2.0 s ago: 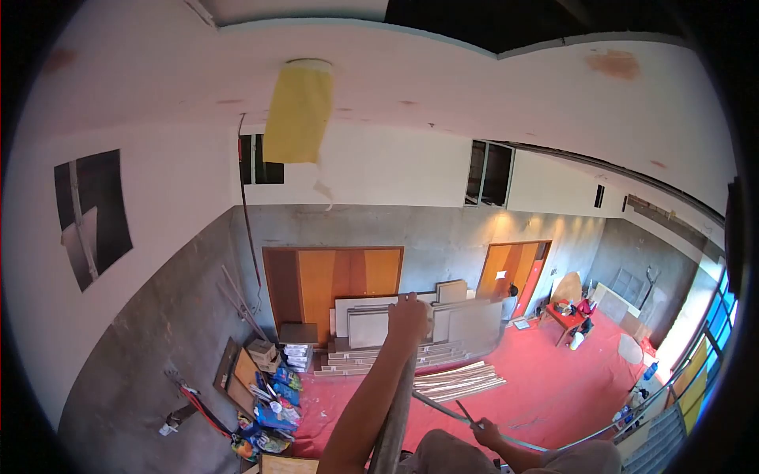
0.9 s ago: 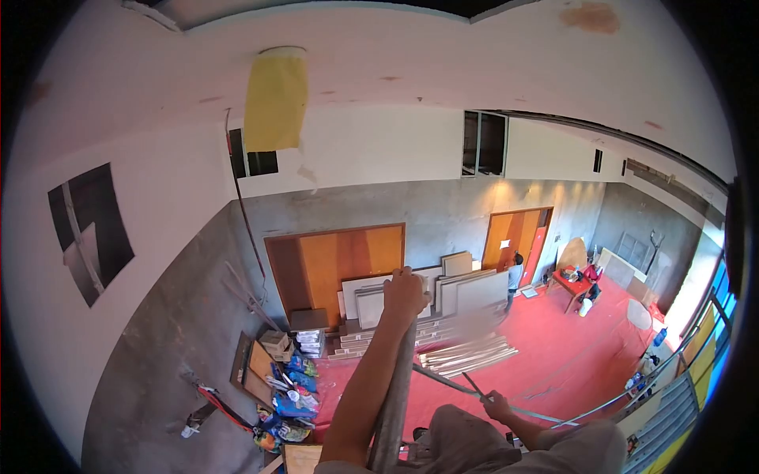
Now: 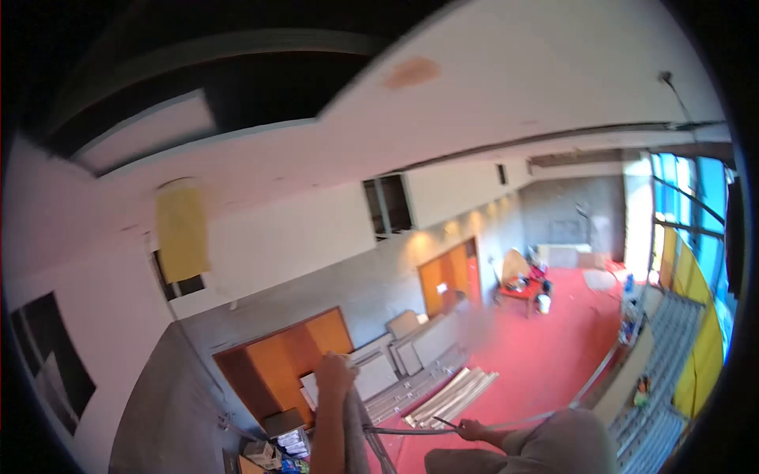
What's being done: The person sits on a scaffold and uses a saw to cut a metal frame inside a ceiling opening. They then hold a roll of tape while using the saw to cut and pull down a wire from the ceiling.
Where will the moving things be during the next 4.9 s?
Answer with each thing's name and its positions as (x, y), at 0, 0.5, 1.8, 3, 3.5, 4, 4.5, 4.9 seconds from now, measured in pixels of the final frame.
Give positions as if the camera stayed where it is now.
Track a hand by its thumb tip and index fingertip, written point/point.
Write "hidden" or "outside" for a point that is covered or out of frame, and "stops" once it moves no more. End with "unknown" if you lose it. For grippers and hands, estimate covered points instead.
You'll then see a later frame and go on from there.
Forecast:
small hand saw with thin blade: (454, 427) (473, 429) (472, 428) (468, 426) (465, 425) (463, 424) (480, 431) (468, 425)
right hand: (454, 430)/(458, 428) (474, 435)/(478, 433) (474, 433)/(478, 433) (470, 432)/(474, 430) (474, 428)/(479, 426) (465, 427)/(471, 424) (485, 437)/(487, 433) (467, 429)/(473, 426)

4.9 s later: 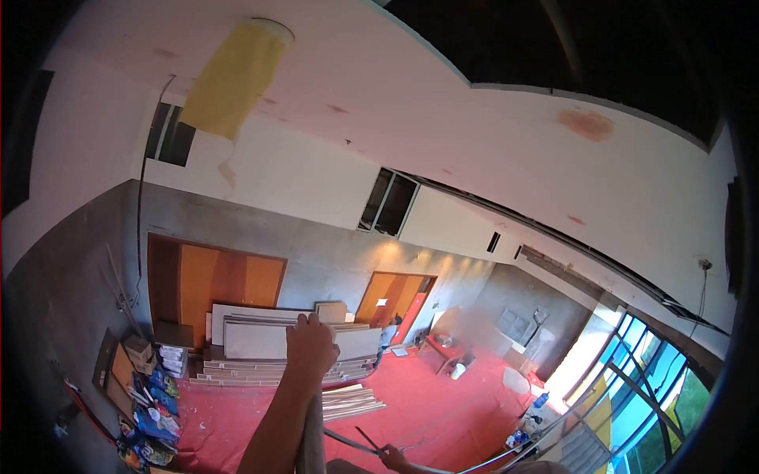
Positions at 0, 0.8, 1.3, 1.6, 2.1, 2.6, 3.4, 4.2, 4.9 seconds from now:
small hand saw with thin blade: (376, 447) (376, 448) (394, 460) (380, 449) (385, 449) (378, 445) (383, 448) (389, 454) (391, 458)
right hand: (374, 450)/(379, 450) (377, 450)/(381, 451) (396, 468)/(398, 466) (384, 453)/(387, 454) (392, 459)/(391, 458) (381, 451)/(383, 451) (390, 456)/(390, 455) (394, 461)/(394, 459) (400, 468)/(399, 469)

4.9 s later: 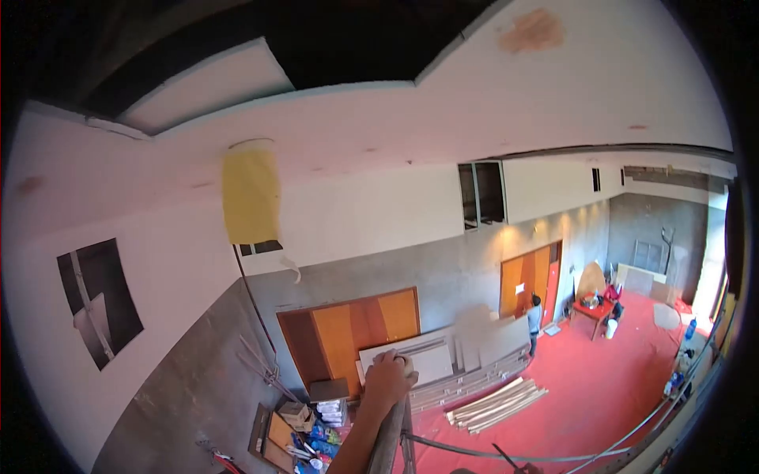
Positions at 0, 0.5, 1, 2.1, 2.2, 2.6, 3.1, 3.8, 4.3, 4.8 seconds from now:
small hand saw with thin blade: (510, 460) (496, 445) (499, 449) (504, 448) (504, 449) (519, 465) (503, 448) (502, 448) (519, 463) (504, 450)
right hand: (517, 470)/(518, 470) (502, 458)/(502, 454) (507, 463)/(508, 458) (505, 461)/(507, 456) (507, 461)/(508, 457) outside/(524, 473) (506, 458)/(507, 454) (504, 460)/(505, 456) outside/(524, 472) (507, 459)/(508, 456)

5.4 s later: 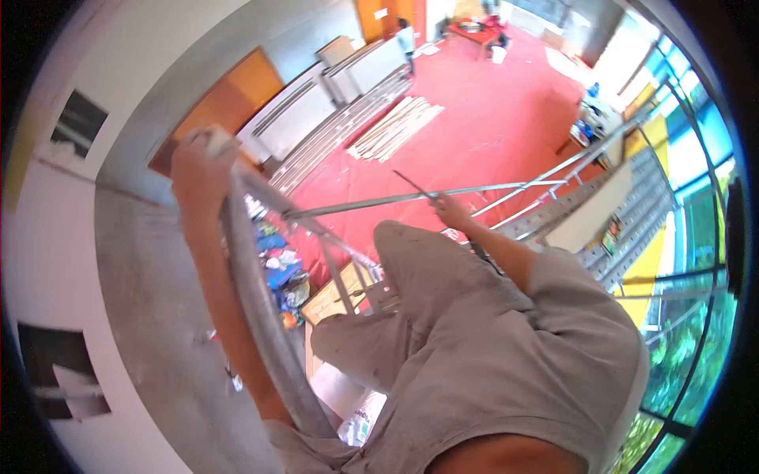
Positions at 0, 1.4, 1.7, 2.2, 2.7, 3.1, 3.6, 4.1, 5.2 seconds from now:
small hand saw with thin blade: (427, 194) (448, 209) (527, 228) (548, 289) (548, 289) (548, 289) (548, 289) (550, 294) (482, 235)
roll of beige masking tape: (216, 142) (212, 143) (213, 143) (205, 148) (190, 152) (212, 145) (211, 146) (209, 139) (174, 129)
left hand: (228, 141)/(209, 137) (226, 142)/(207, 136) (222, 141)/(204, 132) (213, 142)/(192, 132) (199, 144)/(179, 135) (219, 143)/(195, 131) (221, 143)/(203, 136) (225, 142)/(204, 138) (202, 118)/(164, 110)
right hand: (434, 212)/(430, 208) (458, 221)/(456, 213) (529, 250)/(530, 234) (589, 264)/(602, 259) (603, 231)/(621, 241) (604, 228)/(624, 241) (535, 307)/(542, 283) (549, 297)/(553, 291) (499, 259)/(501, 246)

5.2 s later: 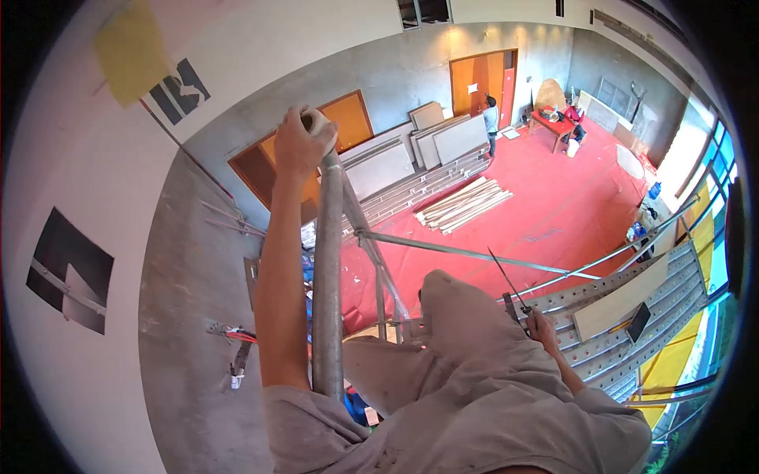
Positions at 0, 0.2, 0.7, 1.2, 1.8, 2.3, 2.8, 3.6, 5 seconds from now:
small hand saw with thin blade: (517, 295) (521, 297) (520, 306) (516, 303) (512, 301) (517, 271) (523, 227) hidden hidden
roll of beige masking tape: (313, 123) (310, 119) (362, 139) (327, 133) (323, 147) hidden hidden (328, 156) (328, 156)
left hand: (335, 125)/(306, 108) (335, 121)/(300, 98) (380, 151)/(356, 118) (354, 145)/(331, 116) (347, 148)/(327, 139) unknown
right hand: (527, 320)/(531, 309) (530, 320)/(533, 311) (536, 324)/(540, 321) (535, 315)/(539, 311) (534, 300)/(537, 294) unknown

